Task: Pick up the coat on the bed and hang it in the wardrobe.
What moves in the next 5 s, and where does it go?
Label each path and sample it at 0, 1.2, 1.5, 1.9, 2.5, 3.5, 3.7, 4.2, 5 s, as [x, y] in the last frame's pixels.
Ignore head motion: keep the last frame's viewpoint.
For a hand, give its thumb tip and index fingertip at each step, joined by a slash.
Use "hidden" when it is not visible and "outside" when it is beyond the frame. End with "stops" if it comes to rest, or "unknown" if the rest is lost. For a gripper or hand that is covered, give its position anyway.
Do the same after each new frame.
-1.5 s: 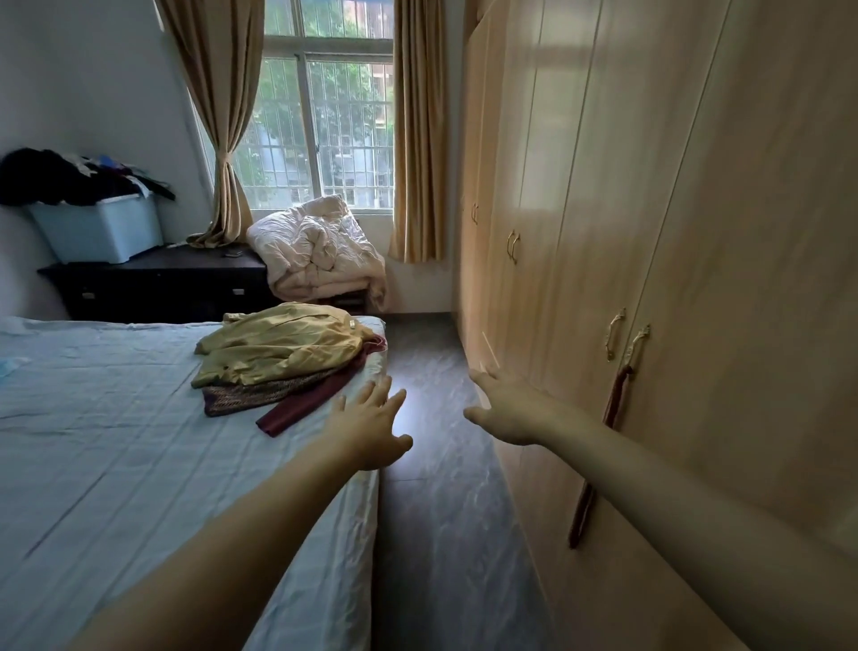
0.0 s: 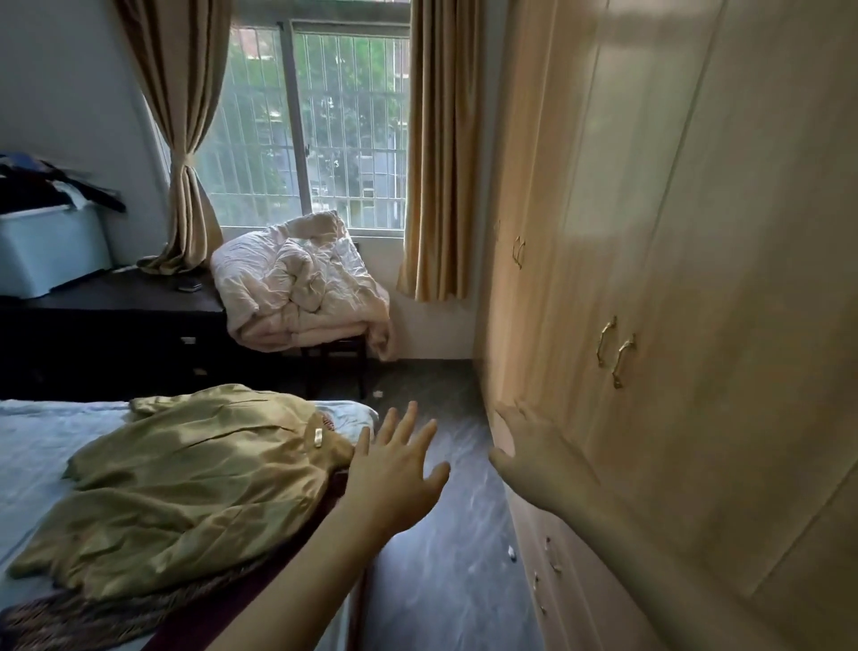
left hand: [446, 458]/[433, 410] [437, 286]/[431, 271] [430, 260]/[424, 247] [423, 245]/[419, 234] [415, 216]/[408, 206] [295, 216]/[278, 210] [271, 230]/[251, 225] [266, 268]/[249, 271] [306, 345]/[312, 363]
right hand: [490, 441]/[497, 395] [449, 280]/[451, 262] [440, 257]/[442, 242] [435, 244]/[437, 230] [422, 216]/[420, 203] [301, 216]/[286, 205] [275, 225]/[255, 214] [253, 254]/[229, 249] [273, 341]/[258, 348]

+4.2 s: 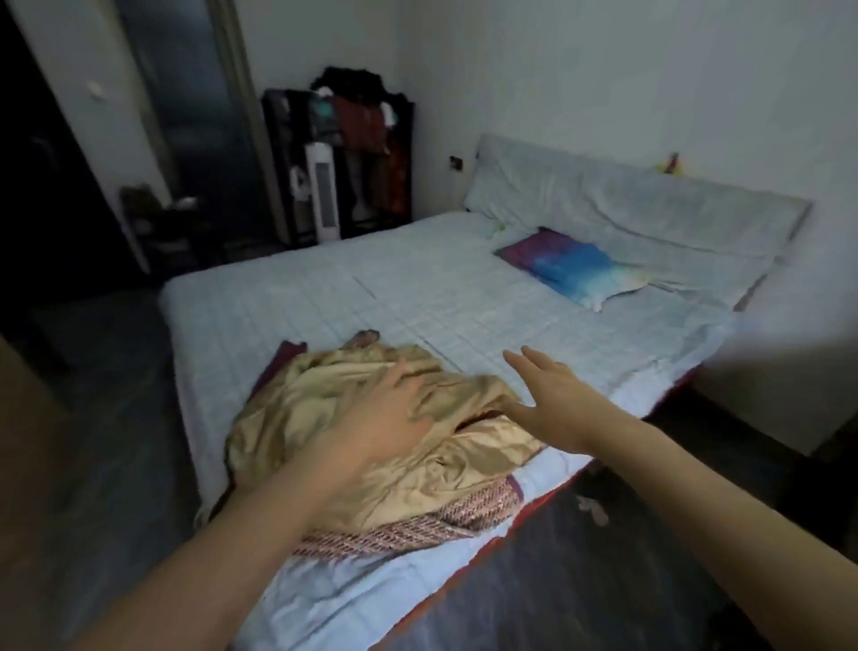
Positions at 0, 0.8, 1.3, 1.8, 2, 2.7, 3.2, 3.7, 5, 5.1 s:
khaki satin coat on a pink hanger: [389, 450] [389, 450] [389, 450] [382, 435] [382, 436] [383, 410] [399, 393] [381, 297] hidden hidden
left hand: [435, 416]/[427, 373] [241, 414]/[221, 410] [284, 470]/[253, 482] [290, 486]/[279, 509] [299, 493]/[271, 512] [336, 441]/[305, 442] [296, 368]/[298, 342] [304, 184]/[306, 177] unknown
right hand: [501, 402]/[504, 344] [292, 384]/[282, 352] [308, 444]/[300, 435] [328, 458]/[310, 448] [329, 461]/[311, 449] [302, 432]/[311, 430] [347, 338]/[345, 342] [354, 160]/[367, 171] unknown

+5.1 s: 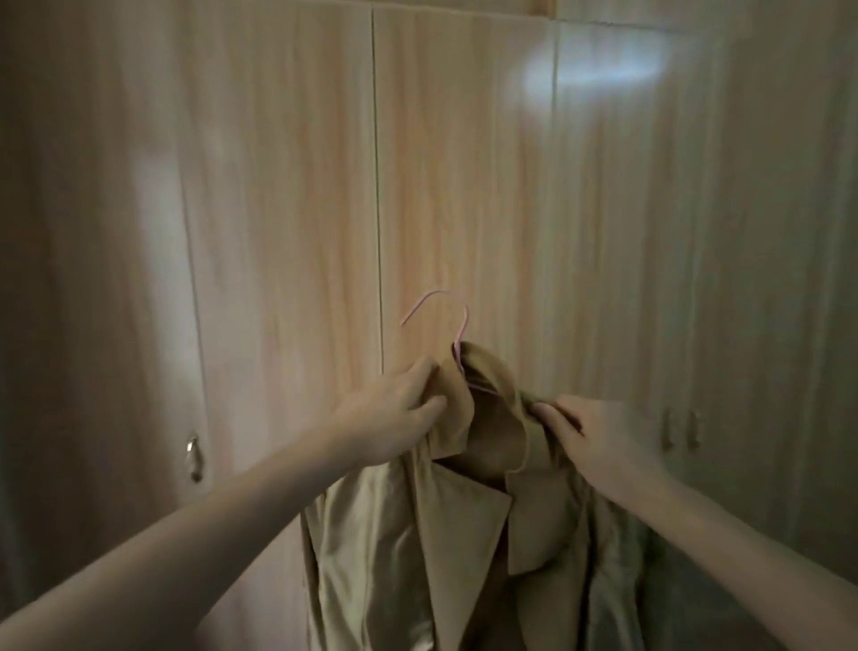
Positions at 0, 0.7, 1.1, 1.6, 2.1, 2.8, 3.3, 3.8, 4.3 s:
khaki satin coat on a pink hanger: [476, 550] outside [216, 632] [309, 502] [283, 459] [279, 467] [419, 520] [571, 570] [543, 575]
wooden wardrobe door with handle on its left edge: [469, 309] [469, 309] [469, 309] [469, 309] [409, 361] [419, 382] [502, 402] [609, 405] [602, 409]
left hand: [451, 395]/[445, 390] [177, 581]/[186, 594] [232, 532]/[212, 557] [309, 467]/[296, 485] [295, 447]/[289, 459] [314, 453]/[301, 462] [424, 492]/[406, 501] [537, 529]/[513, 540] [527, 528]/[504, 543]
right hand: [535, 405]/[540, 432] [323, 523]/[329, 525] [329, 507]/[340, 513] [358, 472]/[367, 481] [394, 441]/[403, 452] [417, 472]/[423, 473] [510, 525]/[510, 520] [667, 548]/[652, 523] [661, 552]/[656, 544]

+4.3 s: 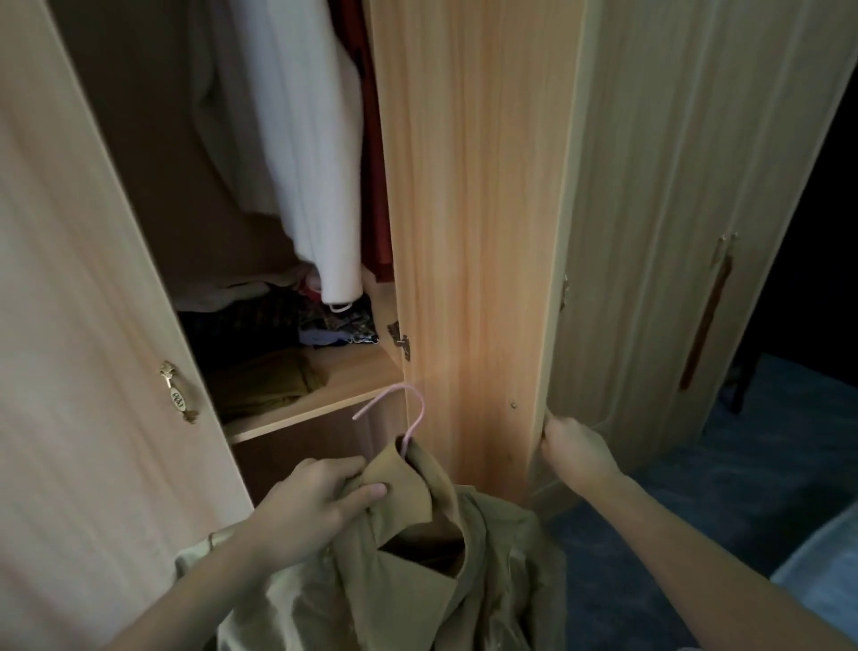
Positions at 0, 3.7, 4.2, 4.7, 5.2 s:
khaki satin coat on a pink hanger: [402, 597] outside outside [83, 338] [218, 175]
wooden wardrobe door with handle on its left edge: [476, 295] hidden outside stops
wooden wardrobe door with handle on its right edge: [80, 349] outside outside outside hidden
left hand: [387, 485]/[362, 504] outside outside [157, 290]/[179, 269] [159, 60]/[163, 55]
right hand: [542, 439]/[537, 431] outside [32, 557]/[91, 585] [250, 265]/[276, 289] [255, 38]/[266, 45]

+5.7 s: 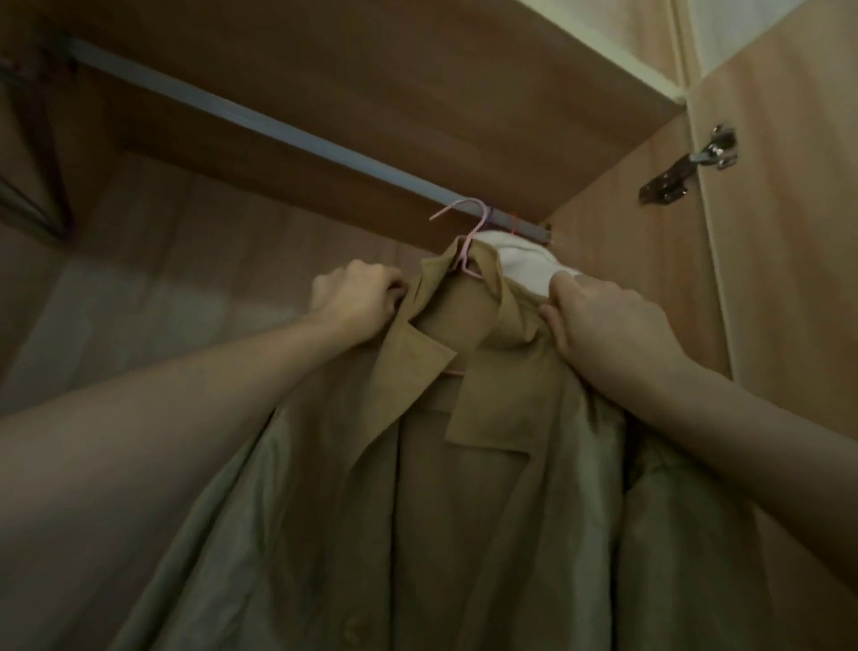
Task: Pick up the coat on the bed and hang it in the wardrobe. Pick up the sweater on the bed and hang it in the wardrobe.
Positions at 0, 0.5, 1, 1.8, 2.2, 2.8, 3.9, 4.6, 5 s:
khaki satin coat on a pink hanger: [449, 517] [468, 407] [498, 431] [439, 504] [450, 628] [450, 628] hidden hidden hidden
left hand: [403, 280]/[407, 286] [425, 251]/[421, 244] [464, 322]/[463, 317] [370, 510]/[365, 490] outside unknown
right hand: [537, 303]/[552, 310] [506, 220]/[506, 228] [520, 272]/[517, 271] [461, 459]/[481, 413] outside unknown

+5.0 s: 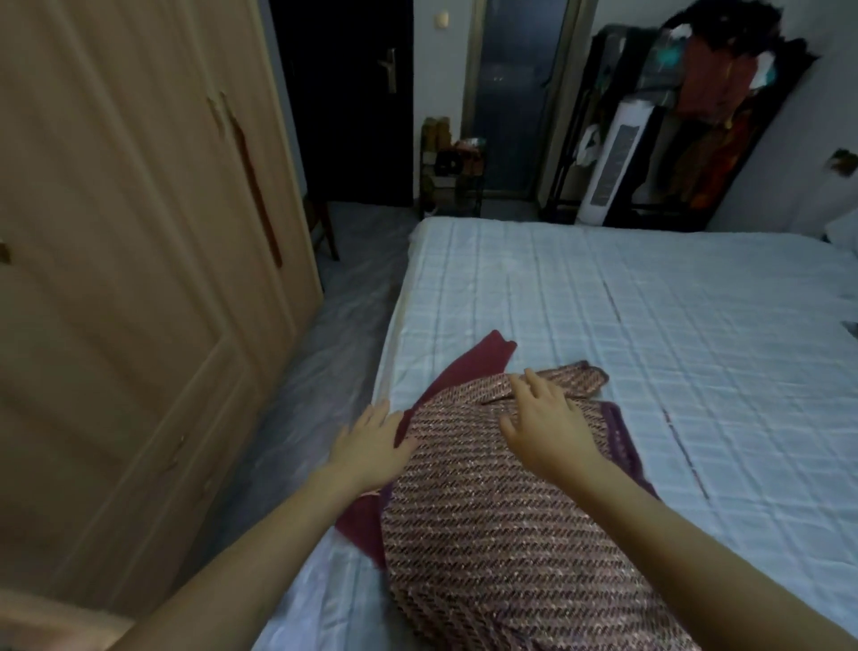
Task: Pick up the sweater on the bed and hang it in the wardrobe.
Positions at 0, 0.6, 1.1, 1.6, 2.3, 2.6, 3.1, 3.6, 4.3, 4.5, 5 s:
purple-trimmed tweed sweater on a hanger: [509, 523] [509, 523] [520, 510] [551, 481] [645, 534] [695, 504] [632, 332] [500, 321] outside hidden hidden
left hand: [416, 434]/[400, 404] [400, 536]/[385, 540] [407, 516]/[395, 520] [459, 446]/[477, 467] [568, 384]/[580, 348] [638, 351]/[635, 345] [709, 140]/[683, 132] [466, 95]/[413, 88] unknown
right hand: [500, 410]/[513, 369] [459, 515]/[458, 473] [450, 523]/[457, 472] [456, 490]/[473, 461] [719, 452]/[679, 424] [826, 404]/[783, 388] outside [633, 121]/[640, 100] outside unknown

